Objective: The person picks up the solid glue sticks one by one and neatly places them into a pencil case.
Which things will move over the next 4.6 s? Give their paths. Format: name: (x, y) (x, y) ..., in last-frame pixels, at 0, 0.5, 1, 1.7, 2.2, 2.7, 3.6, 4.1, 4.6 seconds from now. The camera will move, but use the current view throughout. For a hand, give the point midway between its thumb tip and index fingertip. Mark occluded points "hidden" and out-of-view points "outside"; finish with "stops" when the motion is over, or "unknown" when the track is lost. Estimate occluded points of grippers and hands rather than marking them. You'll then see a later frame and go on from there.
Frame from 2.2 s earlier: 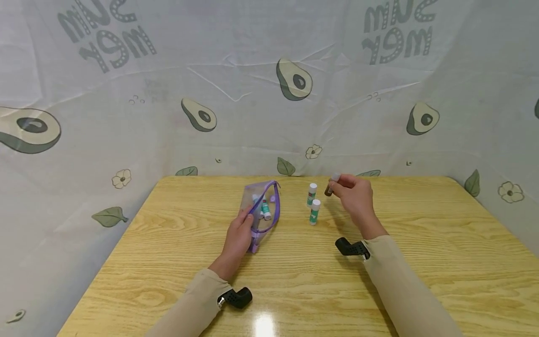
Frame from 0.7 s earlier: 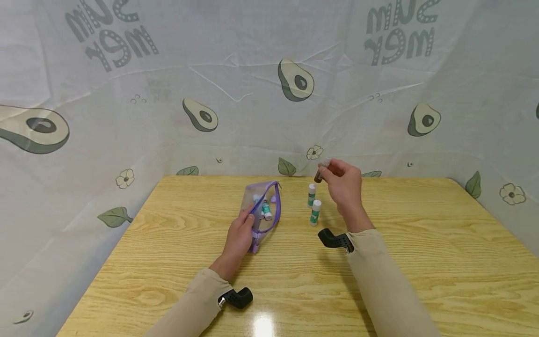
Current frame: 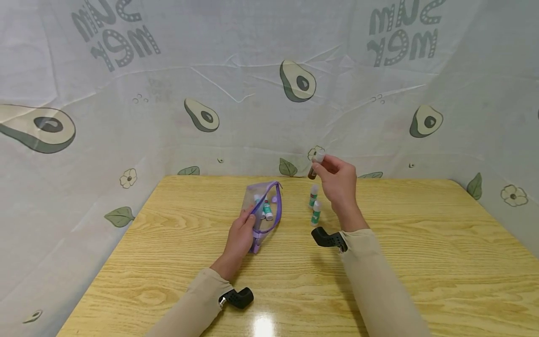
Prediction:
brown glue stick with translucent cap: (316, 167) (314, 165) (312, 166) (306, 169) (297, 173) (287, 175) (281, 175) (281, 176) (279, 182)
right hand: (320, 160) (318, 159) (316, 160) (309, 163) (301, 166) (291, 169) (283, 171) (284, 172) (282, 176)

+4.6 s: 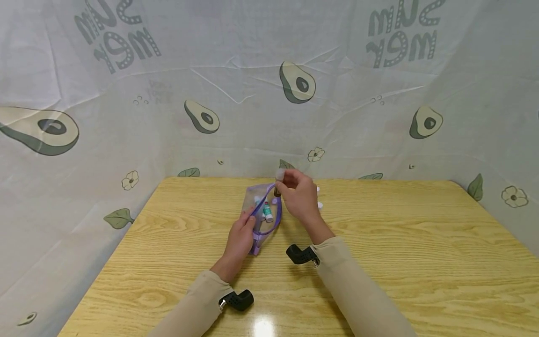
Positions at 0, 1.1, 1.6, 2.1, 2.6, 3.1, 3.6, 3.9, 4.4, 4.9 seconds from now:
brown glue stick with translucent cap: (279, 183) (273, 199) (273, 201) (273, 204) (271, 209) (271, 212) (270, 215) stops
right hand: (282, 178) (277, 195) (277, 197) (276, 199) (277, 202) (278, 205) (279, 203) (280, 197) (279, 186) (278, 180)

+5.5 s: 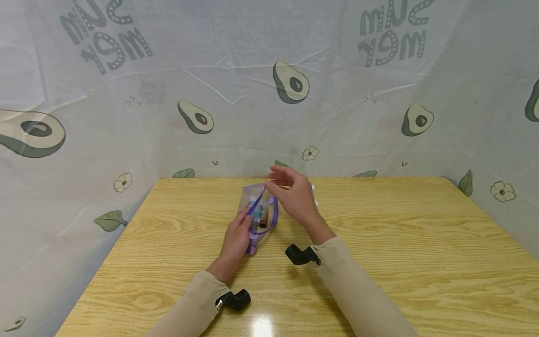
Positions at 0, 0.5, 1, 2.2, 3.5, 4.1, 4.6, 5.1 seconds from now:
right hand: (272, 175) (274, 173) (283, 172) (322, 169) (314, 186) (312, 197) (312, 199) (307, 209)

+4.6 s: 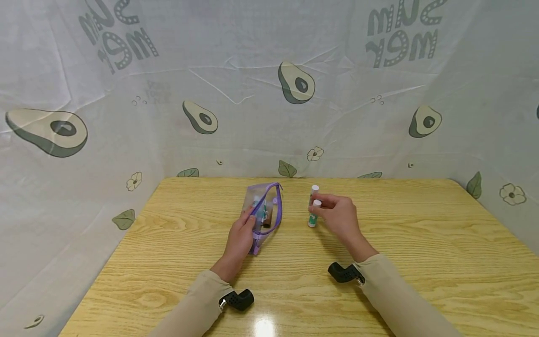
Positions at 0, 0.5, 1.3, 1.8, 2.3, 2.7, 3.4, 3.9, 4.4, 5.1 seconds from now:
green glue stick with white cap: (314, 213) (310, 213) (310, 212) (310, 209) (308, 209) (307, 207) (291, 200) (279, 192) (276, 187) (277, 188)
right hand: (316, 201) (311, 210) (310, 210) (310, 207) (309, 206) (308, 203) (293, 195) (280, 188) (277, 182) (279, 184)

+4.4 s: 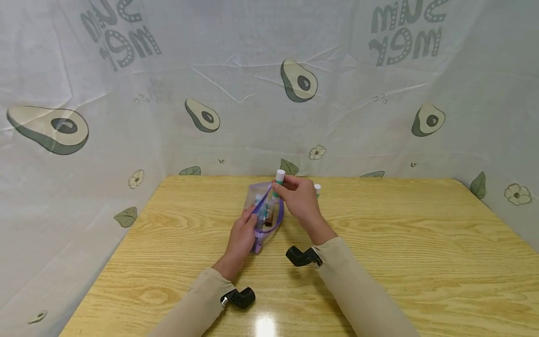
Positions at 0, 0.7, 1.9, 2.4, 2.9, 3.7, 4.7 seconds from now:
green glue stick with white cap: (278, 185) (279, 187) (280, 204) (279, 205) (278, 206) (274, 209) (274, 209)
right hand: (279, 180) (281, 182) (283, 198) stops

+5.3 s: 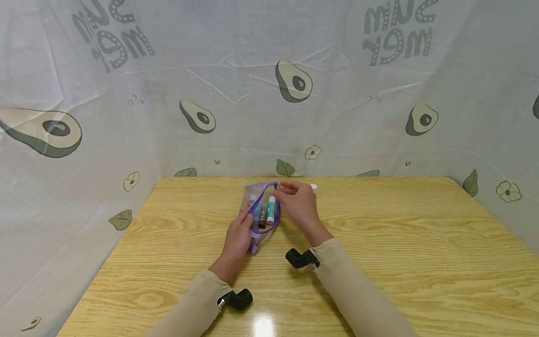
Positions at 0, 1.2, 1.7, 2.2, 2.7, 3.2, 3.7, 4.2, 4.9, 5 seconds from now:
right hand: (281, 187) (290, 165) (291, 165) (293, 164) (303, 161) (317, 155) (329, 151) (330, 152) (317, 172) (316, 175)

